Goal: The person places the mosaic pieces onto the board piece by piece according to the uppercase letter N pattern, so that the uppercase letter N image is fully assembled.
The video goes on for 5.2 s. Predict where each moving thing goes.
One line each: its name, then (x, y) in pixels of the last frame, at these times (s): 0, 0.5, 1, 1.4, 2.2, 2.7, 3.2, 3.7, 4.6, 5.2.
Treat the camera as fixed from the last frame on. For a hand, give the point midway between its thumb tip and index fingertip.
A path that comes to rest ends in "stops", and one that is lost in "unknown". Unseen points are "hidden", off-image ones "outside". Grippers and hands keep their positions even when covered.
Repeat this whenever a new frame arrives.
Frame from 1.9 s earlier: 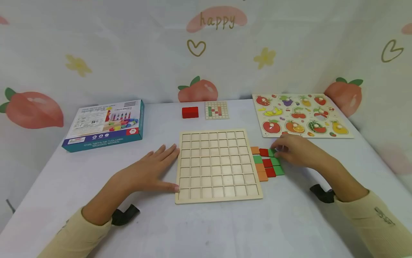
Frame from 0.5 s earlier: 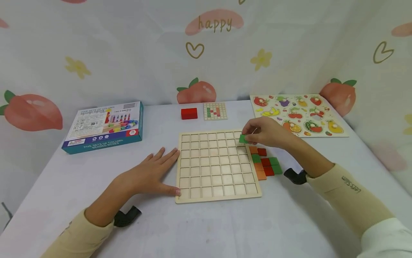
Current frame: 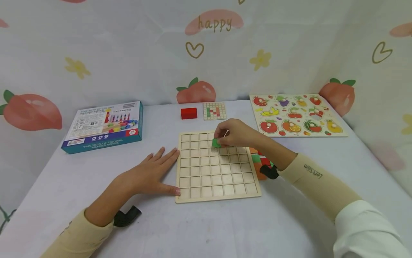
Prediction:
green square tile: (216, 143) (200, 149) (194, 153) stops
green square tile: (256, 158) (256, 158) (256, 158) (256, 158) (256, 158) (256, 158) (256, 158) (256, 158) (256, 155) (232, 150)
right hand: (216, 142) (199, 148) (194, 151) (194, 154) (223, 153) (252, 161) (256, 161) (256, 160) (257, 153) (233, 149)

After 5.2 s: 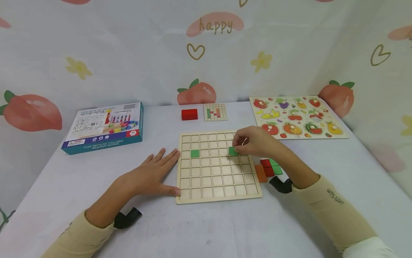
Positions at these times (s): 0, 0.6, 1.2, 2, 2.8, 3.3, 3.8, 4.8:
green square tile: (233, 151) (205, 158) (195, 163) stops
green square tile: (274, 163) (274, 163) (274, 163) (274, 163) (274, 162) (275, 161) (274, 159) (225, 165)
right hand: (233, 150) (205, 157) (195, 163) (209, 169) (273, 165) (274, 164) (272, 160) (224, 164)

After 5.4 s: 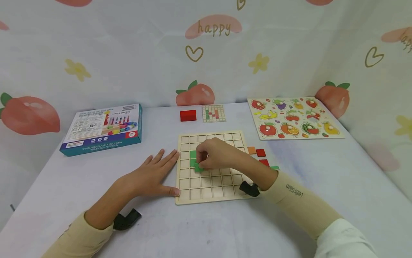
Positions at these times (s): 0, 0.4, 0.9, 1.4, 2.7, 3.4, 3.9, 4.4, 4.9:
green square tile: (275, 168) (275, 168) (275, 168) hidden (275, 170) (244, 168) (212, 174) (198, 179) (195, 183)
right hand: (199, 167) (194, 170) (196, 173) (238, 172) (274, 170) (243, 168) (211, 175) (198, 177) (195, 183)

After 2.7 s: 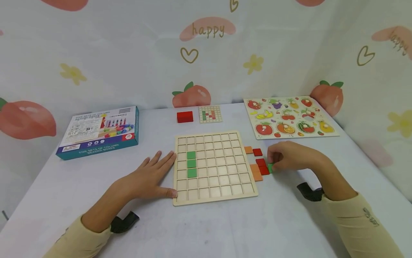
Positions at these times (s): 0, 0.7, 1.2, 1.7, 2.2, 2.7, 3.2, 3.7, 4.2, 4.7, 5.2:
green square tile: (271, 168) (240, 168) (209, 174) (195, 179) (192, 183) stops
red square tile: (257, 152) (257, 152) (257, 152) (257, 152) (257, 152) (257, 152) (257, 152) (257, 152) (257, 152) (260, 154) (243, 155)
right hand: (270, 168) (240, 167) (208, 175) (195, 178) (192, 184) (193, 185) (205, 187) (248, 158) (257, 154) (259, 153) (242, 154)

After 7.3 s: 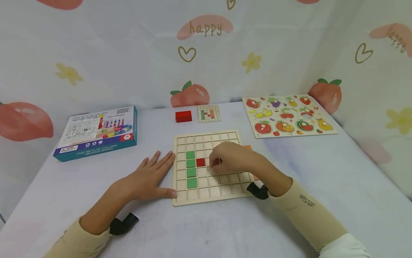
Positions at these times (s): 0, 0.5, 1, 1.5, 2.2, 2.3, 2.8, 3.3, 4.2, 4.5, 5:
red square tile: hidden hidden (260, 162) (260, 162) (261, 161) (261, 161) (255, 158) (230, 162) (212, 170) stops
right hand: (211, 172) (238, 164) (259, 164) (260, 164) (260, 164) (260, 163) (254, 157) (229, 162) (210, 170) (211, 172) (230, 167)

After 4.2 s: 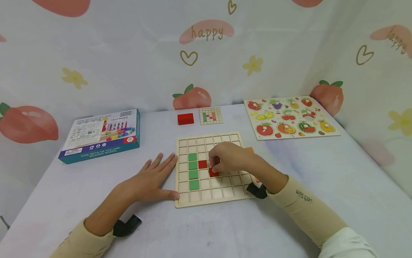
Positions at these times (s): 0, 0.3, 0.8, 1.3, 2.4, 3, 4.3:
red square tile: (266, 173) (266, 173) (266, 173) (266, 173) (266, 173) (252, 170) (226, 181)
right hand: (212, 172) (212, 174) (231, 168) (258, 155) (265, 174) (251, 170) (225, 182)

